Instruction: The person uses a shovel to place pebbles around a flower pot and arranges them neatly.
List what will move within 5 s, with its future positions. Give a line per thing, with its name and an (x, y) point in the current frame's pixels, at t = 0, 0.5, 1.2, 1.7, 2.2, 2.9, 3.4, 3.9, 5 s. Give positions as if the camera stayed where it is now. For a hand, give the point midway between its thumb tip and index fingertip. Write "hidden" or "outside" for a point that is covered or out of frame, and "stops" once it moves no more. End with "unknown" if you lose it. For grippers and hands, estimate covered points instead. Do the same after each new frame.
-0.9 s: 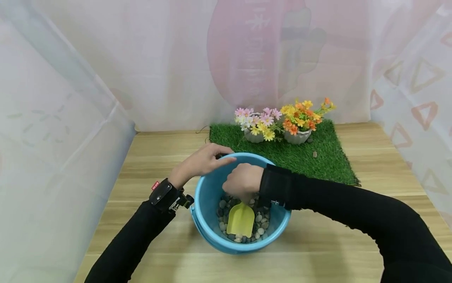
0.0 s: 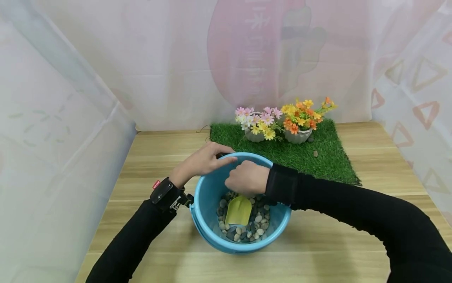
yellow shovel with wooden handle: (239, 208) (241, 216) (240, 216) (238, 215) (240, 213) (249, 205) (257, 192) (279, 175) (323, 154)
pair of beige and light gray pebbles: hidden hidden (237, 235) (233, 233) (233, 232) (239, 222) (245, 207) (264, 186) (306, 156)
right hand: (232, 188) (235, 193) (246, 201) (246, 199) (252, 197) (267, 187) (277, 181) (301, 170) (339, 156)

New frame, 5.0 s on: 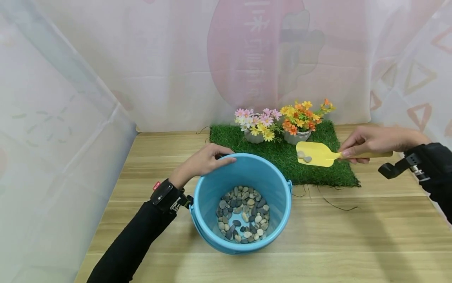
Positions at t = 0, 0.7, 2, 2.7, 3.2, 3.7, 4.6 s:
yellow shovel with wooden handle: (321, 155) (328, 155) (326, 156) (325, 155) (324, 151) (328, 148) (320, 147)

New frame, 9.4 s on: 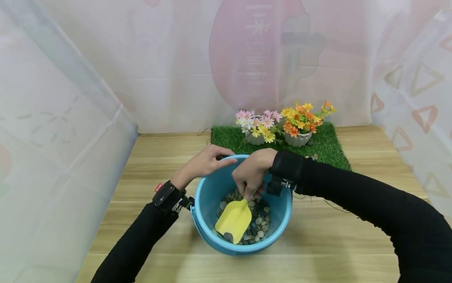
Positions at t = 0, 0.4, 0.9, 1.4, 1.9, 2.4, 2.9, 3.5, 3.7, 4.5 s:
yellow shovel with wooden handle: (236, 216) (235, 214) (236, 206) (242, 197) (252, 186) (266, 171) (283, 162) (308, 154) (313, 154) (323, 157)
dark gray pebble: (228, 237) (223, 234) (221, 226) (227, 215) (236, 201) (247, 180) (263, 168) (289, 155) (295, 154) (306, 155)
right hand: (246, 198) (249, 194) (252, 190) (260, 184) (271, 177) (287, 167) (305, 163) (326, 160) (331, 161) (335, 163)

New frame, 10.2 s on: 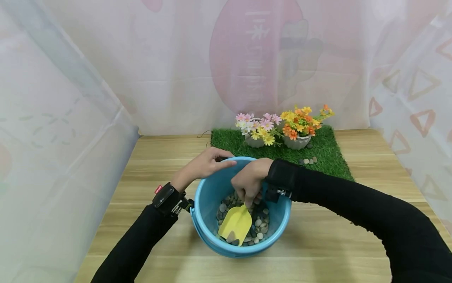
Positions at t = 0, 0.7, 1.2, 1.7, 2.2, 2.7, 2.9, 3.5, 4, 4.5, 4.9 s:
yellow shovel with wooden handle: (237, 221) (236, 219) (233, 215) (234, 210) (236, 204) (245, 195) (248, 192) (256, 183) (266, 176) (280, 165) (287, 161)
pair of tan and dark gray pebbles: (233, 239) (230, 237) (225, 233) (223, 227) (224, 221) (232, 210) (234, 206) (241, 196) (250, 187) (263, 171) (270, 165)
right hand: (245, 204) (245, 203) (245, 198) (247, 194) (253, 189) (262, 184) (265, 182) (275, 176) (285, 172) (302, 166) (309, 163)

